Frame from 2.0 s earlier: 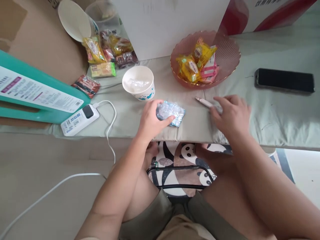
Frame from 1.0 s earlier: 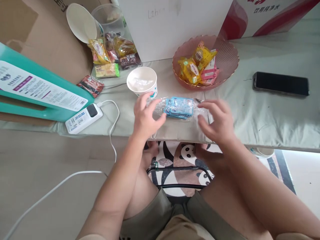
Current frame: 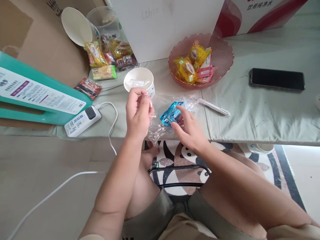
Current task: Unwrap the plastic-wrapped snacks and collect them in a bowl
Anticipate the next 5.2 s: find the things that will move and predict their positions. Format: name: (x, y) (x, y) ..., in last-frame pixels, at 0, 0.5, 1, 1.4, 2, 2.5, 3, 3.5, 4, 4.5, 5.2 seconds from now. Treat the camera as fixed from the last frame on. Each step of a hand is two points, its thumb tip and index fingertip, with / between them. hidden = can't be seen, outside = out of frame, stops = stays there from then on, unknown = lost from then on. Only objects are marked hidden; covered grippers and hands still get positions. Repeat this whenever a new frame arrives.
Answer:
bunch of blue snack packets: (173, 114) (173, 113) (187, 112) (245, 49) (221, 59) stops
clear plastic wrap: (162, 119) (167, 106) (131, 107) (162, 121) (160, 123) (163, 126) (180, 125) (174, 118) (169, 115) (168, 99) (172, 122)
right hand: (171, 123)/(174, 107) (168, 112)/(178, 104) (188, 116)/(187, 111) (233, 58)/(254, 41) (177, 122)/(177, 97) (178, 109)/(182, 109) (206, 94)/(213, 99) (207, 96)/(213, 101) (190, 110)/(196, 110) (200, 105)/(202, 103) (208, 97)/(203, 111)

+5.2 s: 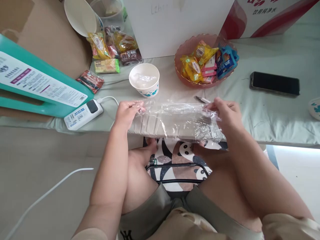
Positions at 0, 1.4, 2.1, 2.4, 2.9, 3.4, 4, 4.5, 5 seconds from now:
clear plastic wrap: (176, 119) (179, 105) (176, 125) (175, 121) (178, 114) (177, 120) (177, 105) (135, 83) (141, 82)
left hand: (144, 102)/(142, 109) (172, 114)/(173, 107) (160, 113)/(163, 114) (165, 107)/(163, 113) (170, 115)/(167, 108) (163, 112)/(161, 109) (173, 111)/(170, 102) (140, 83)/(136, 85) (146, 88)/(145, 89)
right hand: (213, 96)/(207, 109) (185, 113)/(189, 114) (194, 108)/(190, 112) (188, 109)/(191, 106) (186, 112)/(189, 105) (192, 110)/(192, 109) (182, 114)/(189, 115) (187, 110)/(186, 113) (181, 115)/(180, 119)

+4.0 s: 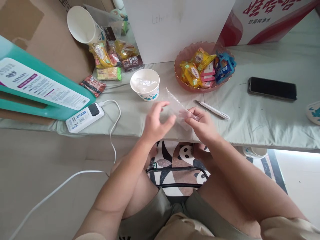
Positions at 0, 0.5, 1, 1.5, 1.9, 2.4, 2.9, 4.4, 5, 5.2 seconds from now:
white pen-shaped cutter: (213, 110) (213, 110) (213, 110) (213, 110) (213, 110) (213, 110) (213, 110) (184, 118) (209, 106) (211, 108)
clear plastic wrap: (177, 109) (137, 88) (142, 86) (147, 85) (150, 84) stops
bunch of dark brown snack packets: (133, 63) (133, 63) (133, 63) (133, 63) (133, 63) (135, 62) (110, 19) (165, 112) (174, 117) (176, 118)
clear plastic wrap: hidden hidden hidden hidden hidden (135, 62) (113, 18) (165, 111) (174, 116) (176, 117)
left hand: (173, 114)/(170, 106) (141, 88)/(137, 90) (147, 92)/(146, 93) (153, 95)/(154, 91) (134, 57)/(136, 57) (139, 73)/(132, 64) (118, 32)/(127, 34) (161, 116)/(156, 101) (171, 120)/(166, 107) (174, 121)/(172, 118)
right hand: (182, 118)/(188, 119) (186, 114)/(185, 117) (181, 119)/(180, 122) (178, 119)/(179, 123) (177, 118)/(178, 123) (175, 117)/(177, 123) (185, 117)/(184, 120) (189, 120)/(184, 120) (208, 111)/(206, 105) (186, 122)/(183, 112)

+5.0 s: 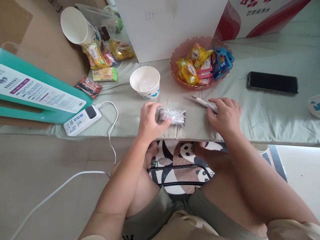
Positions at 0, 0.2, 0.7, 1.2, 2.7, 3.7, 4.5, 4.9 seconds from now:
bunch of dark brown snack packets: (172, 117) (174, 117) (173, 118) (173, 116) (173, 115) (170, 119) (194, 92) (208, 77)
clear plastic wrap: (172, 116) (174, 117) (172, 118) (171, 113) (172, 117) (161, 109) (165, 121) (168, 121)
left hand: (169, 120)/(163, 107) (172, 120)/(170, 118) (170, 119)/(167, 114) (156, 110)/(155, 109) (162, 121)/(163, 123) (143, 79)/(147, 95) (128, 88)/(132, 100) (127, 84)/(132, 98)
right hand: (206, 109)/(205, 102) (184, 121)/(181, 111) (181, 125)/(170, 114) (191, 115)/(189, 113) (189, 123)/(182, 119) (173, 123)/(163, 109) unknown

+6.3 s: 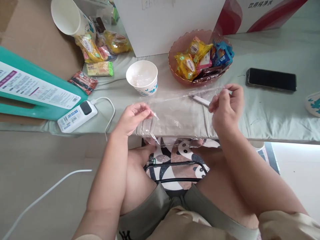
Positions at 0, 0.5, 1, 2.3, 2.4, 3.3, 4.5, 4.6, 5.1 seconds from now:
clear plastic wrap: (180, 117) (172, 119) (178, 116) (170, 143) (174, 139) (174, 108) (175, 124) (173, 117) (178, 121)
left hand: (153, 113)/(148, 112) (144, 109)/(144, 104) (140, 117)/(140, 114) (157, 124)/(162, 110) (152, 113)/(155, 92) (171, 114)/(162, 101) (167, 112)/(161, 112) (165, 109)/(159, 105) (156, 111)/(159, 115)
right hand: (224, 88)/(218, 90) (195, 103)/(194, 102) (214, 103)/(209, 107) (176, 146)/(174, 142) (174, 138)/(175, 137) (186, 109)/(194, 94) (190, 109)/(192, 101) (181, 115)/(181, 112) (193, 109)/(190, 114)

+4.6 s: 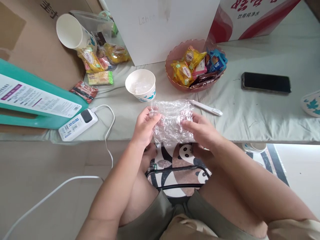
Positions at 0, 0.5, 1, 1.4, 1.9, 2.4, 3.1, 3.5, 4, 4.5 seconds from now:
clear plastic wrap: (172, 122) (176, 127) (170, 115) (164, 119) hidden hidden (144, 85) stops
wrapped green-edged cracker packets: (101, 78) (101, 78) (101, 78) (101, 78) (101, 78) (101, 78) (95, 68) (80, 51) (173, 110) (168, 112)
left hand: (164, 115)/(157, 111) (155, 117)/(158, 121) (167, 122)/(163, 110) (161, 119)/(160, 118) (145, 92)/(145, 88) (151, 87)/(148, 79) (109, 72)/(97, 74) (72, 51)/(63, 46) (150, 102)/(150, 100) (164, 108)/(158, 104)
right hand: (180, 120)/(179, 117) (190, 115)/(188, 119) (175, 125)/(180, 123) (177, 121)/(178, 120) (178, 127)/(177, 129) (176, 127)/(174, 129) (173, 128)/(172, 130) (178, 131)/(176, 133) (186, 116)/(183, 105) (172, 121)/(176, 112)

